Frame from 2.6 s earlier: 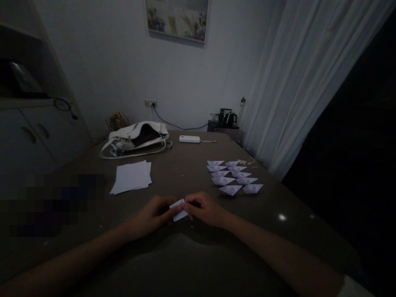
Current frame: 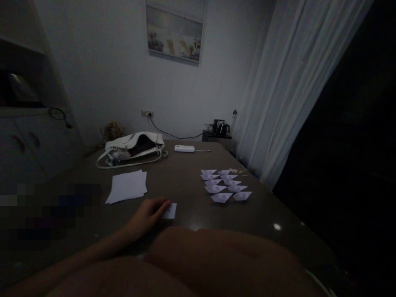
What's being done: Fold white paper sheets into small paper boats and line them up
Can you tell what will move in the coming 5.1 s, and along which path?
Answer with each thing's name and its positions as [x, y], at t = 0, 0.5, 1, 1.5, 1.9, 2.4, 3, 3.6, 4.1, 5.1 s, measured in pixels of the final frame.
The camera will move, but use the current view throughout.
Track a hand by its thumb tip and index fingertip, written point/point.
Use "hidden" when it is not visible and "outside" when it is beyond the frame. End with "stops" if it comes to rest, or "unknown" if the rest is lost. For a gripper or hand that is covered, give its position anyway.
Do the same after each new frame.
folded white paper boat: [170, 211] [170, 211] [171, 212] [170, 207] [171, 199] [180, 193] [180, 195] [179, 196] stops

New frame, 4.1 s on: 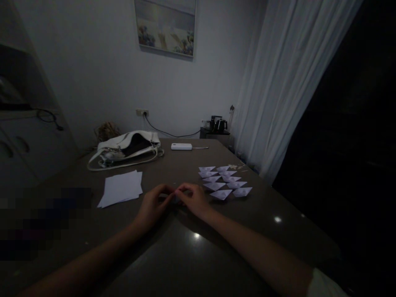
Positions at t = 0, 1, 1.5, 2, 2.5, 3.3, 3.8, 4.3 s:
left hand: [176, 193]/[175, 195] [177, 194]/[175, 194] [174, 192]/[172, 193] [171, 189]/[169, 191] [169, 186]/[165, 188] [175, 193]/[173, 191] [176, 198]/[174, 195] [175, 195]/[175, 195]
right hand: [176, 191]/[175, 194] [177, 191]/[174, 193] [179, 189]/[177, 192] [180, 188]/[180, 191] [184, 187]/[180, 190] [178, 191]/[179, 187] stops

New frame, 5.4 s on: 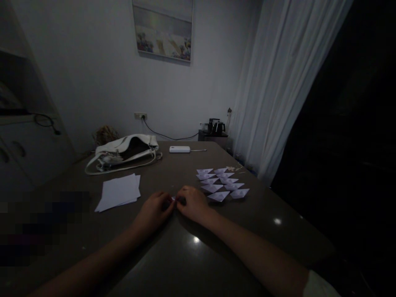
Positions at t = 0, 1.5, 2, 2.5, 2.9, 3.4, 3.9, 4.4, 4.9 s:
left hand: [174, 203]/[173, 205] [173, 199]/[164, 200] [173, 198]/[169, 195] [175, 200]/[173, 198] [174, 197]/[173, 194] [173, 195]/[171, 191] [173, 197]/[172, 190] [174, 199]/[169, 190] [175, 204]/[175, 198]
right hand: [178, 202]/[176, 201] [175, 199]/[181, 196] [175, 197]/[179, 193] [174, 197]/[176, 193] [176, 196]/[179, 188] [175, 194]/[178, 185] [175, 196]/[178, 184] [171, 199]/[174, 201] [171, 197]/[174, 206]

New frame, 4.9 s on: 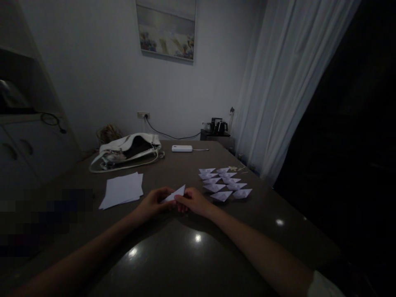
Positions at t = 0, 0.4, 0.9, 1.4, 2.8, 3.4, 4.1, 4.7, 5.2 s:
left hand: [177, 203]/[177, 197] [178, 201]/[178, 208] [177, 200]/[177, 208] [178, 202]/[172, 216] [176, 199]/[173, 215] [176, 202]/[175, 207] [177, 198]/[174, 206] [176, 194]/[176, 193] [176, 197]/[176, 195]
right hand: [173, 196]/[176, 205] [175, 193]/[177, 206] [179, 189]/[182, 207] [182, 184]/[182, 206] [176, 191]/[179, 205] [178, 189]/[177, 208] [176, 191]/[176, 204] [176, 190]/[175, 194] [174, 193]/[174, 192]

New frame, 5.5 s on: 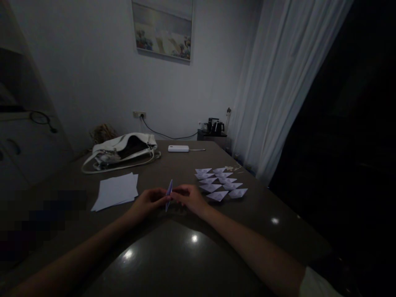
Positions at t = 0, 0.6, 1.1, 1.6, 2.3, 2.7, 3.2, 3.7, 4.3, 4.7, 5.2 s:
left hand: [173, 198]/[173, 198] [173, 198]/[173, 198] [173, 200]/[173, 197] [173, 197]/[172, 198] [172, 196]/[172, 199] [167, 196]/[168, 192] [165, 194]/[168, 190] [166, 196]/[167, 190] [165, 196]/[166, 190] [165, 197]/[168, 192] [165, 200]/[171, 194]
right hand: [170, 194]/[170, 193] [170, 194]/[170, 193] [169, 194]/[170, 193] [171, 192]/[171, 193] [171, 192]/[172, 194] [172, 191]/[175, 195] [175, 190]/[174, 194] [173, 194]/[171, 194] [173, 192]/[172, 197] [171, 198]/[170, 200] [173, 195]/[177, 200]

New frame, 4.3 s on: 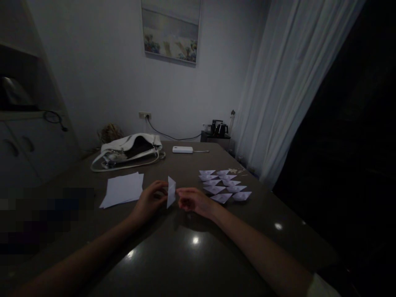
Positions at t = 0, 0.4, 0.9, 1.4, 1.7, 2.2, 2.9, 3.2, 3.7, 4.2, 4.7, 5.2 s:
folded white paper boat: [171, 192] [172, 196] [175, 197] [175, 196] [176, 197] [176, 194] [176, 189] [177, 189] [178, 192] [177, 200] stops
left hand: [170, 196]/[172, 190] [170, 197]/[173, 192] [170, 200]/[175, 195] [171, 197]/[173, 195] [171, 197]/[173, 199] [172, 195]/[174, 195] [169, 193]/[172, 191] [170, 196]/[173, 193] [171, 196]/[176, 196] [174, 201]/[178, 199] [174, 200]/[179, 194] [179, 197]/[178, 195]
right hand: [178, 193]/[177, 197] [176, 198]/[175, 200] [178, 195]/[181, 200] [178, 194]/[180, 199] [178, 195]/[180, 199] [180, 191]/[179, 195] [183, 189]/[181, 190] [180, 192]/[181, 191] [180, 194]/[180, 190] [178, 193]/[179, 190] [180, 191]/[180, 188] [182, 186]/[177, 190]

